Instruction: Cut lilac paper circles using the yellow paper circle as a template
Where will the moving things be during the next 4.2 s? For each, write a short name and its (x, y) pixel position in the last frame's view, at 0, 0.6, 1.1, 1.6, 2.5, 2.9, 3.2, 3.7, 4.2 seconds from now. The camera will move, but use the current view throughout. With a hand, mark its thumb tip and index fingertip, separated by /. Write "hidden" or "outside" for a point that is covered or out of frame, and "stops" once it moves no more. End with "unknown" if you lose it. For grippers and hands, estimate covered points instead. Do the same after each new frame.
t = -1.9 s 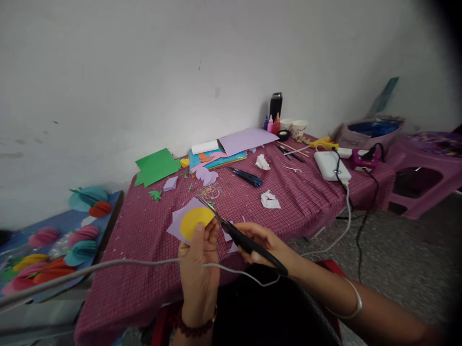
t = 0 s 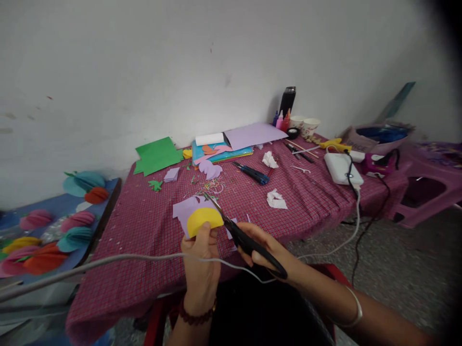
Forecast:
black-handled scissors: (240, 235) (239, 236) (241, 238) (245, 238) (251, 238) (252, 239) (253, 240) (258, 245) (256, 244)
yellow paper circle template: (204, 220) (204, 220) (202, 219) (202, 217) (204, 218) (205, 220) (205, 221) (201, 221) (221, 240)
lilac paper cut into a circle: (191, 211) (192, 211) (193, 211) (195, 207) (198, 206) (199, 206) (200, 206) (199, 207) (214, 226)
left hand: (211, 220)/(208, 221) (212, 221)/(209, 221) (209, 220)/(205, 220) (208, 219)/(204, 220) (210, 221)/(206, 217) (211, 223)/(208, 218) (211, 225)/(209, 220) (207, 224)/(205, 219) (223, 245)/(225, 243)
right hand: (250, 260)/(233, 231) (248, 260)/(233, 232) (249, 262)/(234, 234) (257, 263)/(238, 234) (265, 266)/(245, 237) (267, 266)/(245, 239) (269, 266)/(247, 238) (284, 271)/(250, 241) (276, 266)/(243, 240)

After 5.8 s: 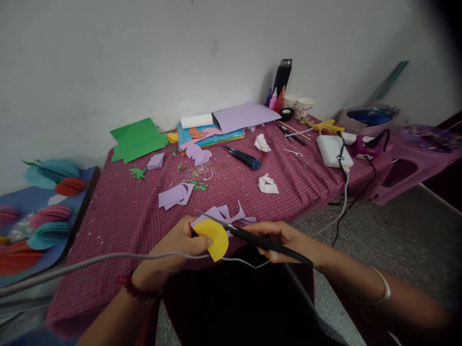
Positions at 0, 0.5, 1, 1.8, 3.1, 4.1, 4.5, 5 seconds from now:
black-handled scissors: (254, 239) (257, 239) (258, 241) (264, 244) (266, 243) (229, 190) (221, 181) (237, 173)
yellow paper circle template: (213, 236) (214, 239) (213, 247) (214, 259) (220, 259) hidden hidden (191, 176)
lilac paper cut into a circle: (204, 219) (206, 222) (207, 228) (212, 238) (219, 240) (179, 210) (178, 190) (184, 184)
left hand: (217, 242)/(221, 238) (218, 247)/(220, 247) (210, 253)/(208, 256) (206, 264)/(207, 268) (213, 266)/(216, 271) (169, 211)/(179, 206) (180, 191)/(182, 186) (196, 185)/(183, 164)
right hand: (267, 263)/(238, 232) (274, 262)/(242, 235) (277, 267)/(246, 240) (286, 266)/(252, 243) (288, 259)/(258, 244) (238, 197)/(229, 186) (224, 184)/(217, 178) (193, 165)/(195, 175)

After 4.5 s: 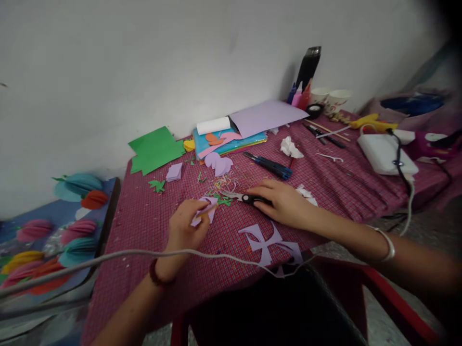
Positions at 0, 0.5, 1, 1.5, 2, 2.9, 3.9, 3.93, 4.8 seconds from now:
black-handled scissors: (253, 199) (267, 193) stops
yellow paper circle template: hidden (218, 194) (222, 200) (212, 199) (213, 213) (207, 207) (226, 191) (226, 192) (219, 192)
lilac paper cut into a circle: (204, 211) (208, 206) (212, 201) (208, 195) (215, 193) (223, 165) stops
folded lilac paper square: (191, 211) (191, 211) (191, 211) (191, 211) (191, 211) (191, 211) (188, 202) (187, 201) (215, 200)
left hand: (206, 212)/(208, 205) (224, 204)/(207, 178) (215, 210)/(224, 201) (212, 204)/(205, 200) (216, 210)/(217, 206) (205, 200)/(206, 213) (183, 209)/(178, 210) (182, 206)/(177, 206) (208, 200)/(211, 211)
right hand: (254, 201)/(245, 194) (221, 183)/(221, 192) (220, 186)/(221, 198) (218, 194)/(221, 198) (219, 198)/(221, 200) (214, 187)/(215, 190) (225, 190)/(229, 190) (225, 189)/(229, 190) (221, 190)/(226, 193)

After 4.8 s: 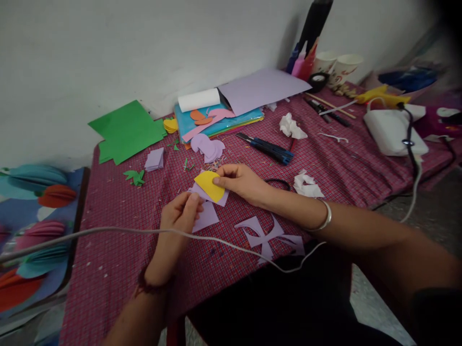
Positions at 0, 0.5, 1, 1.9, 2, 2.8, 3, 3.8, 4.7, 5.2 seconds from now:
yellow paper circle template: (209, 185) (211, 194) (210, 194) (211, 196) (211, 196) (211, 196) (211, 197) (202, 196) (204, 196) (207, 198)
left hand: (197, 196)/(202, 208) (208, 200)/(211, 209) (210, 199)/(213, 208) (214, 198)/(215, 213) (214, 199)/(215, 213) (212, 199)/(215, 213) (211, 200)/(214, 213) (198, 197)/(203, 212) (204, 201)/(204, 200) (210, 203)/(211, 213)
right hand: (212, 182)/(218, 185) (211, 190)/(217, 191) (211, 191)/(217, 192) (214, 192)/(219, 195) (214, 192)/(219, 195) (212, 194)/(218, 195) (212, 194)/(217, 195) (207, 205)/(207, 200) (203, 209)/(212, 203) (209, 199)/(217, 199)

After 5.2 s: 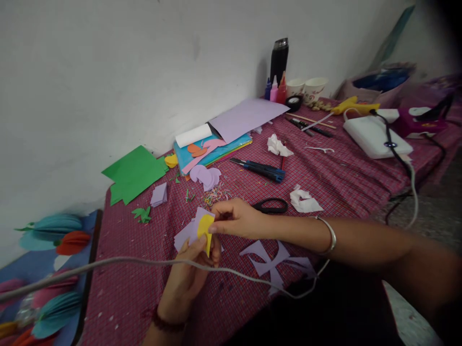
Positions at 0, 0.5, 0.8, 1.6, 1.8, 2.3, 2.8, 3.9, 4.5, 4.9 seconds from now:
black-handled scissors: (263, 206) (263, 206) (263, 206) (252, 209) (254, 217) (231, 257) (228, 256) (227, 260) (235, 267) (233, 265)
yellow paper circle template: (206, 231) (205, 232) (205, 230) (180, 240) (174, 244) (177, 250) (182, 251) (184, 252) (195, 252) (195, 252)
folded lilac paper square: (199, 222) (198, 226) (198, 223) (173, 233) (164, 235) (168, 242) (173, 240) (175, 241) (184, 241) (184, 240)
left hand: (210, 235)/(213, 245) (209, 236)/(213, 250) (209, 233)/(208, 240) (183, 232)/(182, 237) (175, 236)/(176, 237) (181, 241)/(180, 237) (187, 242)/(186, 237) (189, 243)/(189, 239) (198, 247)/(199, 241) (198, 245)/(199, 240)
right hand: (206, 234)/(216, 230) (206, 230)/(220, 228) (211, 221)/(223, 225) (272, 217)/(253, 204) (264, 232)/(245, 206) (245, 283)/(221, 238) (245, 282)/(221, 238) (245, 285)/(223, 246) (253, 299)/(227, 249) (249, 293)/(225, 248)

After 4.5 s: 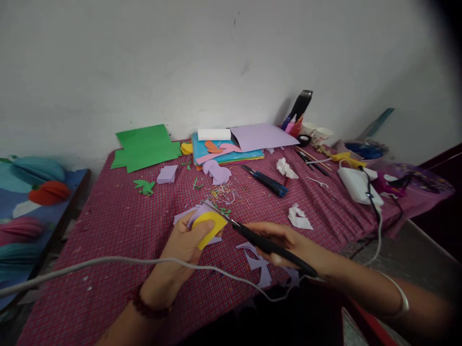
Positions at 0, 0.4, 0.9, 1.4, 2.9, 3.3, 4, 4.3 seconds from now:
black-handled scissors: (257, 239) (254, 238) (260, 241) (264, 245) (276, 255) (273, 224) (276, 212) (276, 212)
yellow paper circle template: (211, 226) (210, 226) (211, 229) (214, 232) (213, 248) (205, 225) (215, 235) (204, 211)
folded lilac paper square: (204, 213) (203, 213) (205, 216) (207, 217) (211, 237) (200, 215) (208, 220) (198, 203)
left hand: (216, 221)/(215, 218) (216, 220)/(215, 217) (220, 225)/(218, 219) (221, 230)/(220, 227) (215, 253)/(215, 258) (209, 227)/(212, 223) (221, 235)/(219, 234) (207, 215)/(203, 211)
right hand: (267, 268)/(240, 231) (263, 264)/(238, 230) (271, 265)/(243, 232) (282, 268)/(249, 240) (287, 275)/(258, 251) (277, 236)/(258, 216) (229, 241)/(232, 238) (211, 216)/(219, 218)

